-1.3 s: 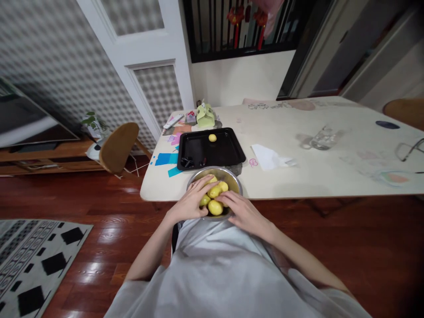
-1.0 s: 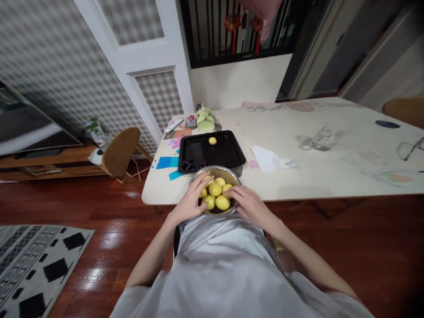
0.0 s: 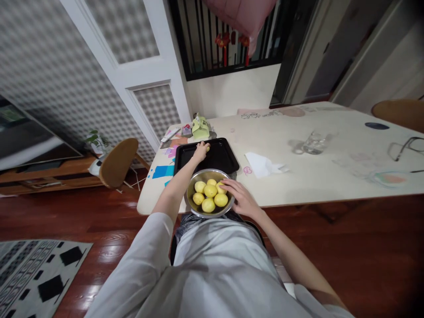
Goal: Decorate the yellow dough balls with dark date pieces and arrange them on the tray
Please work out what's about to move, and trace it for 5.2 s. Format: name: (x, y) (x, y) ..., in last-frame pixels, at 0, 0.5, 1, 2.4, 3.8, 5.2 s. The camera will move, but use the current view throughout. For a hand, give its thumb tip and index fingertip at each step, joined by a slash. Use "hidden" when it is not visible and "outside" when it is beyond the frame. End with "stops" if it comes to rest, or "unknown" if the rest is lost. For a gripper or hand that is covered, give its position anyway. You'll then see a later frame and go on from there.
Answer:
yellow dough ball: (207, 148) (207, 171) (206, 177) stops
dark date piece: hidden hidden hidden hidden (184, 178) (202, 180)
left hand: (208, 154)/(211, 149) (210, 174)/(212, 167) (199, 176)/(202, 169) (185, 175)/(188, 173) (186, 181)/(189, 178) (200, 183)/(200, 179)

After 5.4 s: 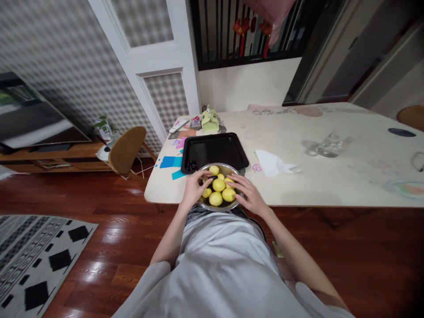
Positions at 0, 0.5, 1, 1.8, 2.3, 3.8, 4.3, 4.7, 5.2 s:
dark date piece: (213, 178) (211, 188) stops
dark date piece: hidden hidden hidden (189, 169) (188, 168) (210, 180) stops
left hand: (211, 179)/(212, 175) (195, 170)/(199, 169) (187, 171)/(191, 166) (189, 168)/(191, 167) (188, 167)/(190, 167) (209, 182)/(209, 182) (190, 169)/(192, 162) (191, 162)/(194, 157) (195, 161)/(198, 158)

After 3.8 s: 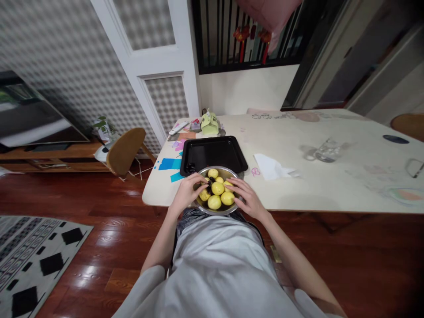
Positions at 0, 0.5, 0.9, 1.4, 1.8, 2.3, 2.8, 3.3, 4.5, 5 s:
dark date piece: hidden hidden hidden (193, 162) (214, 177) (214, 179) stops
dark date piece: hidden hidden hidden hidden hidden hidden hidden hidden (205, 184) (214, 192)
left hand: (208, 185)/(208, 185) (189, 171)/(191, 164) (190, 164)/(193, 160) (194, 163)/(197, 161) (216, 177)/(220, 177) (216, 177)/(220, 179) (190, 168)/(196, 165) (191, 167)/(195, 163) (210, 186)/(205, 182) (217, 197)/(211, 192)

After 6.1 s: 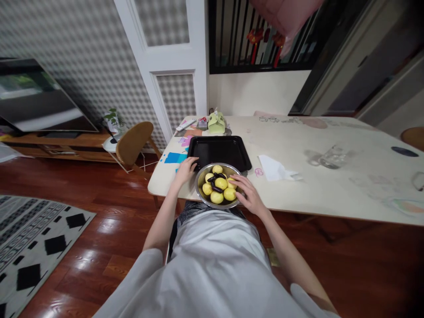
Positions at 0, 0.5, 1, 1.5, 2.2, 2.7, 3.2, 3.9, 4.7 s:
dark date piece: hidden hidden (198, 163) (214, 172) (228, 185) stops
left hand: (196, 164)/(200, 160) (201, 165)/(201, 163) (199, 164)/(204, 160) (215, 175)/(218, 167) (226, 181)/(231, 179) (221, 177)/(225, 173) (224, 182)/(230, 178) (223, 182)/(225, 175) (216, 174)/(218, 170)
right hand: (234, 193)/(228, 182) (234, 193)/(228, 182) (234, 192)/(228, 182) (234, 190)/(229, 182) (232, 188)/(228, 185) (231, 189)/(225, 185) (234, 187)/(229, 182) (236, 184)/(233, 182) (231, 182)/(230, 181)

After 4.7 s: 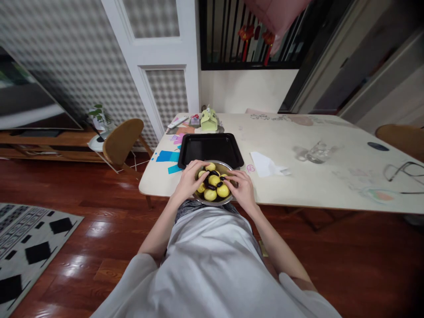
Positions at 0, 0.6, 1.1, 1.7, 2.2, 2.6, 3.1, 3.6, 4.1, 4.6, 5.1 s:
left hand: (209, 172)/(211, 168) (208, 171)/(210, 166) (207, 171)/(208, 166) (188, 163)/(191, 160) (189, 171)/(194, 163) (190, 169)/(194, 166) (193, 166)/(196, 166) (191, 166)/(193, 165) stops
right hand: (224, 179)/(223, 178) (227, 179)/(224, 179) (238, 176)/(233, 171) (237, 177)/(231, 173) stops

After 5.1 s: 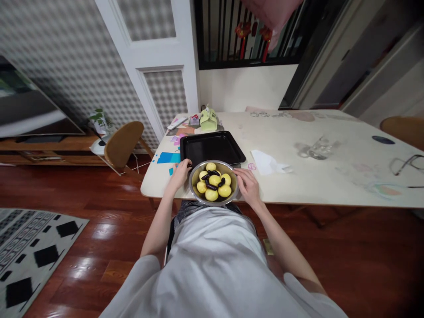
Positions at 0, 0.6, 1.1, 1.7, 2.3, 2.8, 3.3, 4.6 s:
dark date piece: (189, 164) (194, 164) (209, 171) (208, 170) (210, 172) (219, 175) stops
left hand: (189, 167)/(193, 167) (198, 166)/(198, 164) (212, 173)/(214, 172) (211, 173)/(211, 171) (212, 174)/(215, 172) (220, 174)/(225, 174) (215, 172)/(221, 173) (208, 151)/(213, 159)

